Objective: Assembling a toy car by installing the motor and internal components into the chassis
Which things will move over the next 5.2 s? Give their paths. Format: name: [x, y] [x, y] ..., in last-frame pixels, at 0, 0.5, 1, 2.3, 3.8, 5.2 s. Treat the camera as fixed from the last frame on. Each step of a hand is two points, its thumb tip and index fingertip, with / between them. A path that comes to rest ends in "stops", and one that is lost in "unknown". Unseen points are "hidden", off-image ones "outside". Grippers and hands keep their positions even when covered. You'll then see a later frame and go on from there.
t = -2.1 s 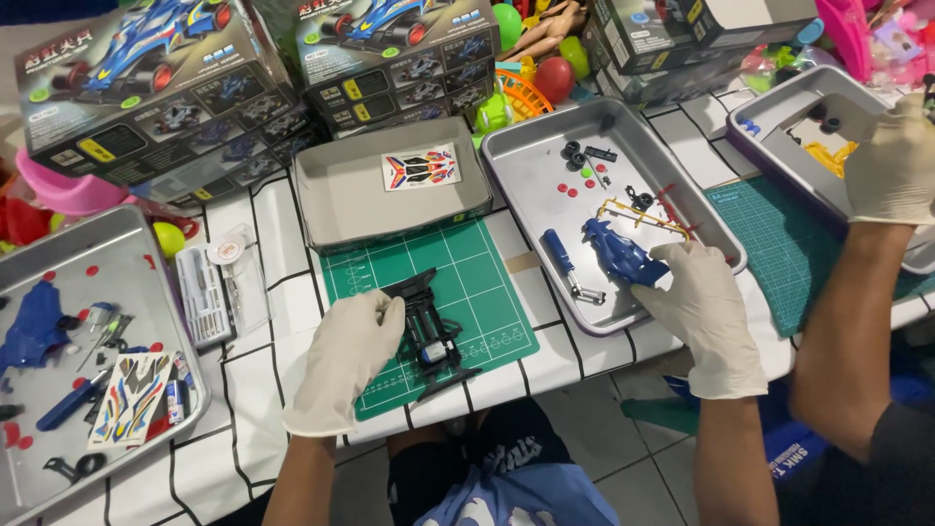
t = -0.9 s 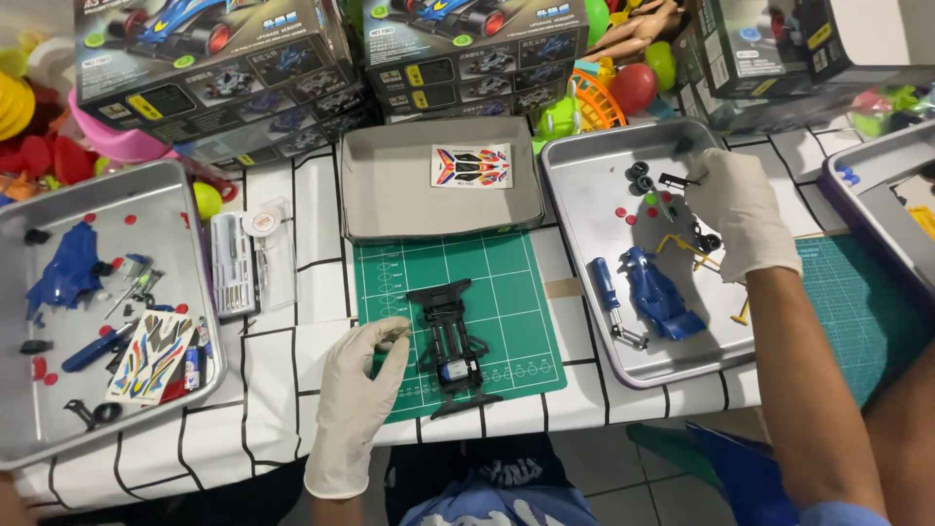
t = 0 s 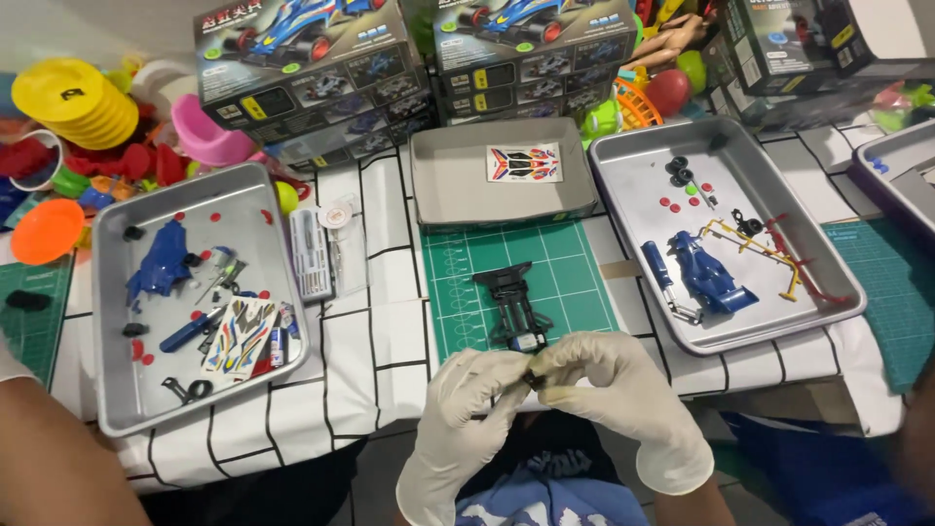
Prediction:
small black plastic cover piece: [532, 376] [540, 375] [542, 286] [505, 279] [504, 275] hidden
left hand: [525, 389]/[522, 365] [547, 395]/[545, 386] [484, 333]/[476, 307] [492, 299]/[488, 282] [492, 299]/[487, 288] [510, 266]/[517, 278]
right hand: [552, 400]/[540, 372] [560, 392]/[573, 361] [548, 299]/[547, 280] [527, 293]/[520, 281] [536, 273]/[528, 263] [541, 281]/[545, 262]

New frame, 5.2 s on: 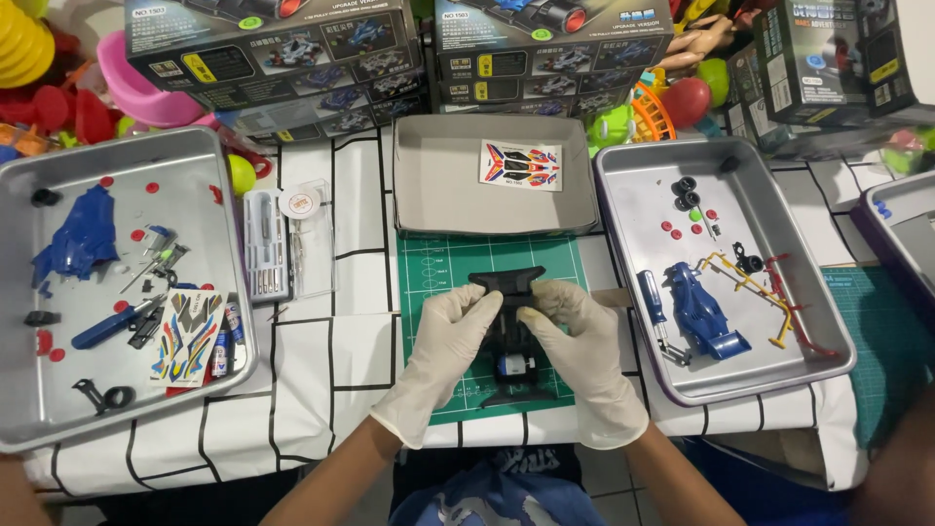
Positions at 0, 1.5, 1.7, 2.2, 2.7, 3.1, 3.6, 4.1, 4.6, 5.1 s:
right hand: [529, 312]/[536, 290] [537, 303]/[538, 299] [524, 303]/[523, 310] [528, 302]/[527, 309] [526, 302]/[529, 312] [529, 299]/[531, 313] [527, 301]/[529, 309] [556, 289]/[545, 300] [531, 320]/[527, 294] [529, 321]/[526, 295]

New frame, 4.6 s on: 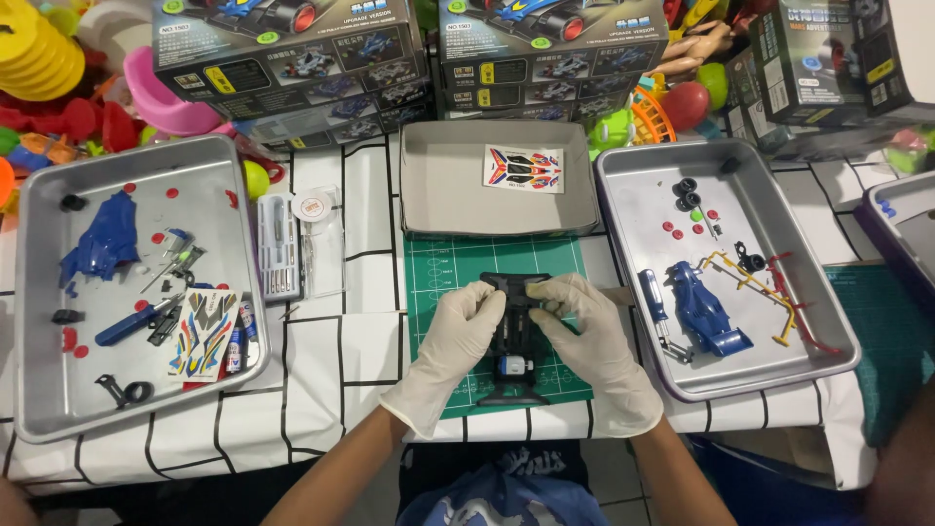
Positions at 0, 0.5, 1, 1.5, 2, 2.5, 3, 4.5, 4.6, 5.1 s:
black toy car chassis with motor: [514, 339] [514, 339] [511, 337] [514, 338] [517, 342] [518, 343] [517, 343] [526, 369] [531, 368] [539, 367]
left hand: [503, 297]/[499, 318] [508, 302]/[512, 307] [503, 299]/[507, 310] [506, 300]/[518, 306] [507, 298]/[507, 320] [508, 301]/[497, 327] [510, 304]/[507, 324] [522, 348]/[507, 370] [522, 354]/[511, 376] [535, 368]/[534, 357]
right hand: [534, 317]/[529, 291] [532, 318]/[529, 293] [558, 294]/[560, 289] [538, 303]/[536, 309] [537, 304]/[535, 307] [536, 304]/[537, 312] [539, 302]/[536, 309] [545, 364]/[546, 345] [552, 362]/[553, 341] [556, 369]/[555, 350]

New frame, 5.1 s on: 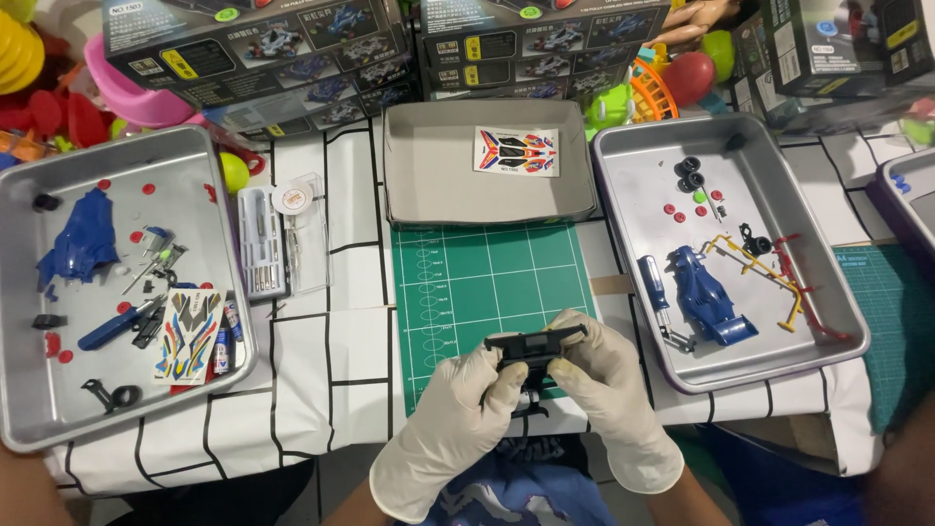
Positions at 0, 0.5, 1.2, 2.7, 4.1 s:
black toy car chassis with motor: [532, 365] [547, 403] [547, 409] [552, 398] [520, 380]
left hand: [527, 368]/[525, 356] [537, 409]/[530, 385] [536, 421]/[530, 399] [531, 407]/[527, 419] [523, 349]/[491, 383]
right hand: [549, 367]/[549, 346] [565, 413]/[562, 386] [562, 416]/[564, 395] [574, 399]/[581, 388] [533, 351]/[536, 359]

